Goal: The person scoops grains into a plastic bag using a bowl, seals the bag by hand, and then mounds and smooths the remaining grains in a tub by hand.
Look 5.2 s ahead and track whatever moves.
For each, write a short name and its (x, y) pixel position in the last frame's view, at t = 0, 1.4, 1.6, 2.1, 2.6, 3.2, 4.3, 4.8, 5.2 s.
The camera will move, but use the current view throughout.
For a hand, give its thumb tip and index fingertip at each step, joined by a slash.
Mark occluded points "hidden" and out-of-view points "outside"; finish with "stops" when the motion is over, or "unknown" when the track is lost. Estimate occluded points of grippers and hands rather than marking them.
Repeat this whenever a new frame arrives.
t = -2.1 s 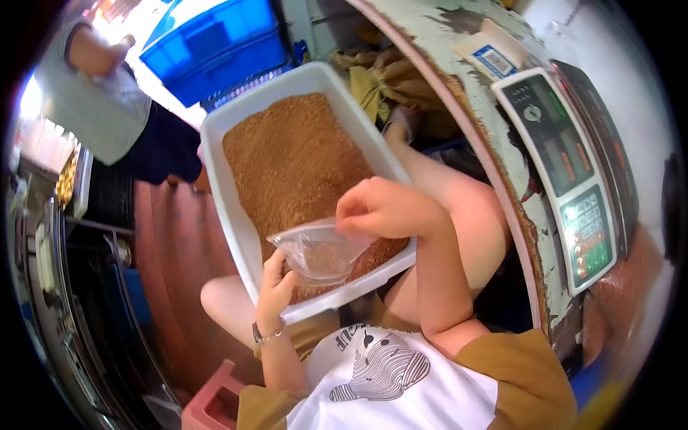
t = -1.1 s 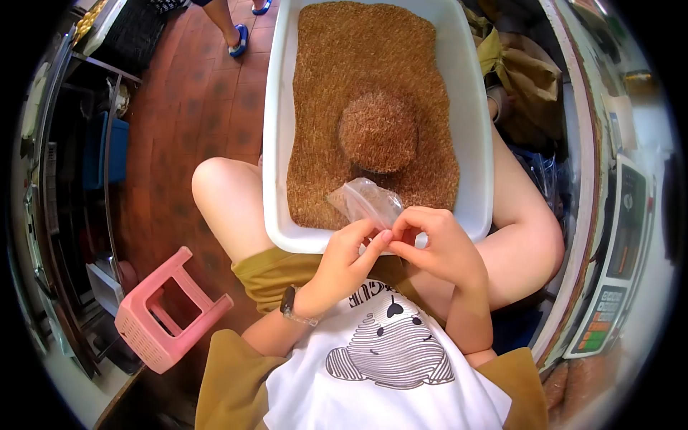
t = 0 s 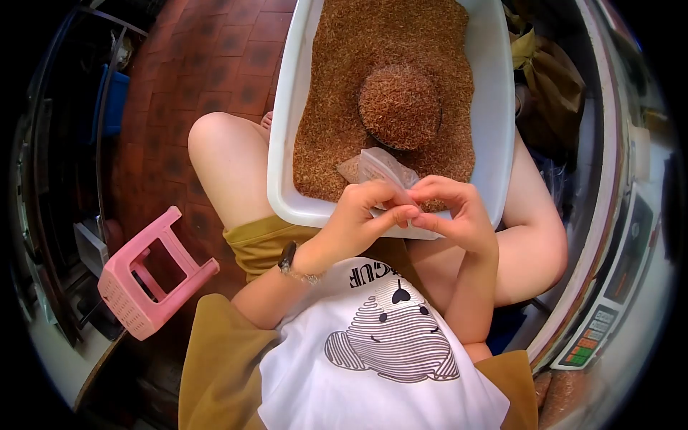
clear plastic bag with grains: (378, 174) (403, 177) (407, 179) (396, 172) (397, 135) (392, 123) (384, 124) stops
left hand: (413, 211)/(412, 210) (372, 186)/(362, 173) (383, 183)/(379, 167) (367, 175)/(393, 155) (388, 138)/(381, 102) (379, 137)/(366, 108) (380, 138)/(374, 120) (383, 141)/(382, 120) (385, 140)/(383, 120)
right hand: (414, 223)/(405, 196) (631, 147)/(634, 141) (625, 121)/(628, 125) (629, 113)/(635, 122) (394, 184)/(392, 167) (410, 155)/(405, 137) (395, 159)/(388, 137) (389, 159)/(385, 139) (388, 159)/(385, 141)

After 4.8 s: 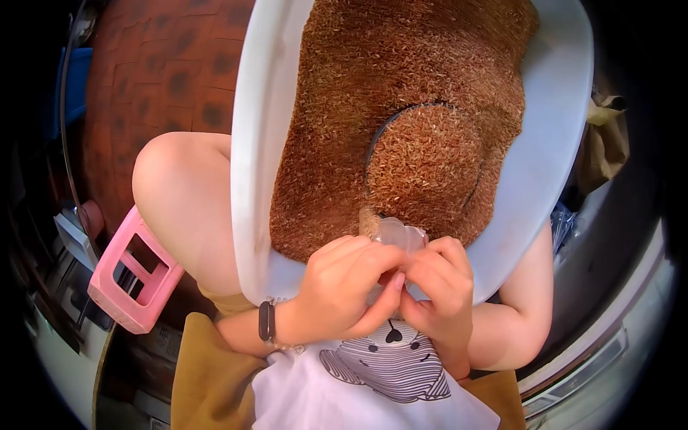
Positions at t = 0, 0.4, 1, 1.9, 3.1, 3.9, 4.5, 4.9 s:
clear plastic bag with grains: (393, 236) (395, 231) (395, 231) (400, 257) (466, 294) (476, 292) (477, 291) (452, 290)
left hand: (394, 276)/(401, 257) (397, 276)/(401, 257) (399, 276)/(404, 254) (372, 258)/(367, 241) (375, 291)/(393, 299) (396, 316)/(418, 318) (394, 322)/(409, 323) (372, 307)/(374, 307)
right hand: (395, 280)/(397, 266) (394, 281)/(396, 267) (391, 282)/(395, 269) (390, 336)/(413, 316) (454, 351)/(460, 348) (452, 340)/(457, 337) (437, 340)/(446, 337) (438, 328)/(439, 321)

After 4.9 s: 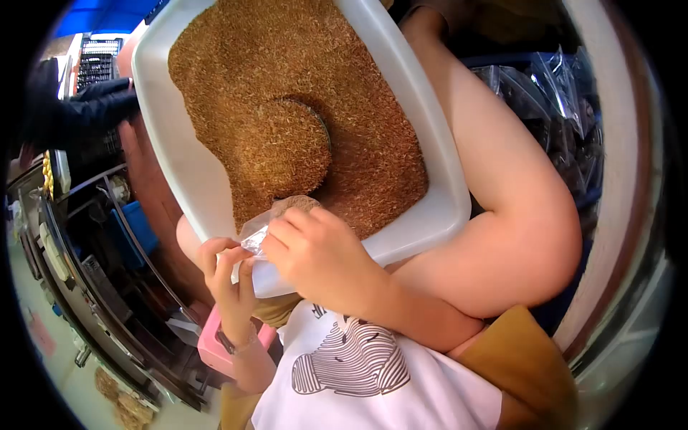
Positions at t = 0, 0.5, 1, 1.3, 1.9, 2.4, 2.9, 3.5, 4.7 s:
clear plastic bag with grains: (275, 221) (282, 235) (289, 186) outside hidden hidden hidden hidden hidden
pile of reddish-brown grains: (296, 118) (296, 118) (296, 118) (296, 118) (296, 118) (283, 101) (291, 95) (293, 104) (322, 123)
left hand: (253, 258)/(246, 255) (221, 265)/(215, 263) unknown
right hand: (281, 258)/(282, 251) (282, 270)/(298, 267) (271, 275)/(287, 252) unknown

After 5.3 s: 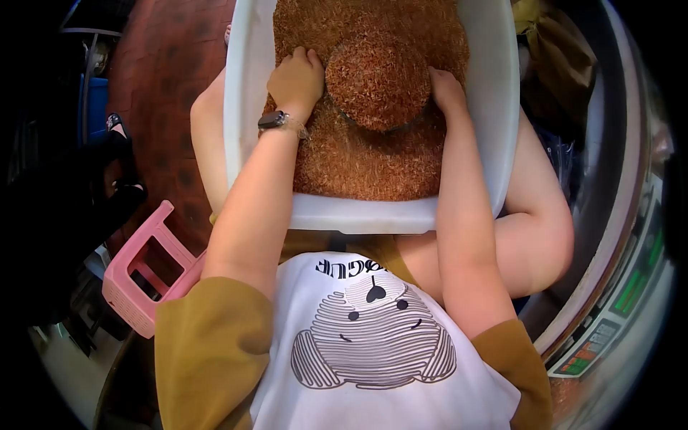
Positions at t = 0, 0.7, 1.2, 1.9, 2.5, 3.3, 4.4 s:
left hand: (311, 56)/(304, 59) (303, 21)/(326, 17) (310, 21)/(317, 12) outside/(321, 2) outside outside outside
right hand: (423, 66)/(427, 71) (462, 45)/(449, 35) (434, 37)/(419, 36) (436, 15)/(439, 17) outside outside (438, 9)/(422, 12)

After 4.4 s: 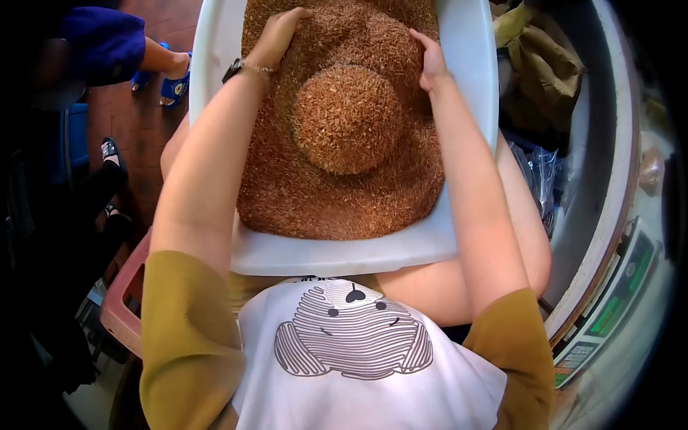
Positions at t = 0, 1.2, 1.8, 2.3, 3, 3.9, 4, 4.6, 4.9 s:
pile of reddish-brown grains: (346, 118) (348, 81) (342, 123) (346, 124) (345, 113) (345, 91) (343, 100) (352, 98) (354, 99)
left hand: (302, 13)/(304, 10) (282, 154)/(269, 144) (308, 226)/(304, 213) (284, 196)/(275, 177) (281, 109)/(270, 107) outside outside (325, 6)/(325, 16) (315, 19)/(314, 21)
right hand: (412, 28)/(394, 30) (428, 165)/(433, 148) (391, 224)/(386, 218) (434, 172)/(434, 167) (418, 137)/(409, 117) outside outside (382, 14)/(374, 24) (406, 46)/(399, 55)

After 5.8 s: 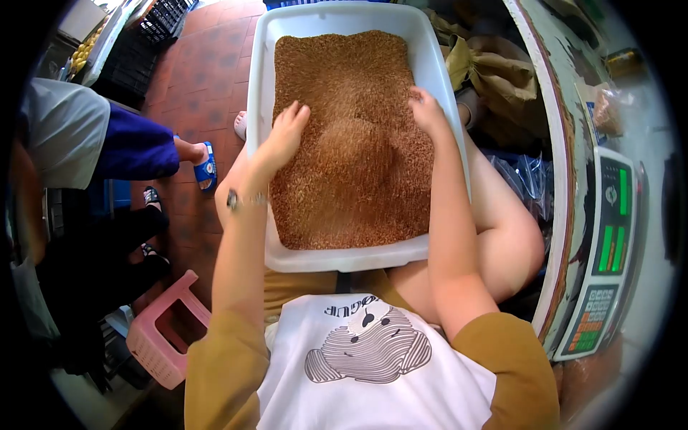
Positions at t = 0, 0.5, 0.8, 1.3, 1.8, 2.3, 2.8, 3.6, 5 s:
pile of reddish-brown grains: (350, 142) (357, 143) (361, 155) (356, 151) (358, 166) (352, 150) (353, 156) (351, 159) (341, 146)
left hand: (304, 112)/(296, 102) (304, 44)/(297, 40) (321, 57)/(322, 55) (308, 81)/(321, 89) (342, 135)/(346, 130) (303, 114)/(294, 102) (308, 120)/(304, 108) stops
right hand: (407, 98)/(408, 89) (388, 41)/(392, 42) (375, 49)/(373, 45) (378, 73)/(368, 75) (370, 116)/(362, 112) (395, 104)/(397, 97) (385, 105)/(382, 100) (401, 101)/(393, 99) (346, 123)/(354, 106)

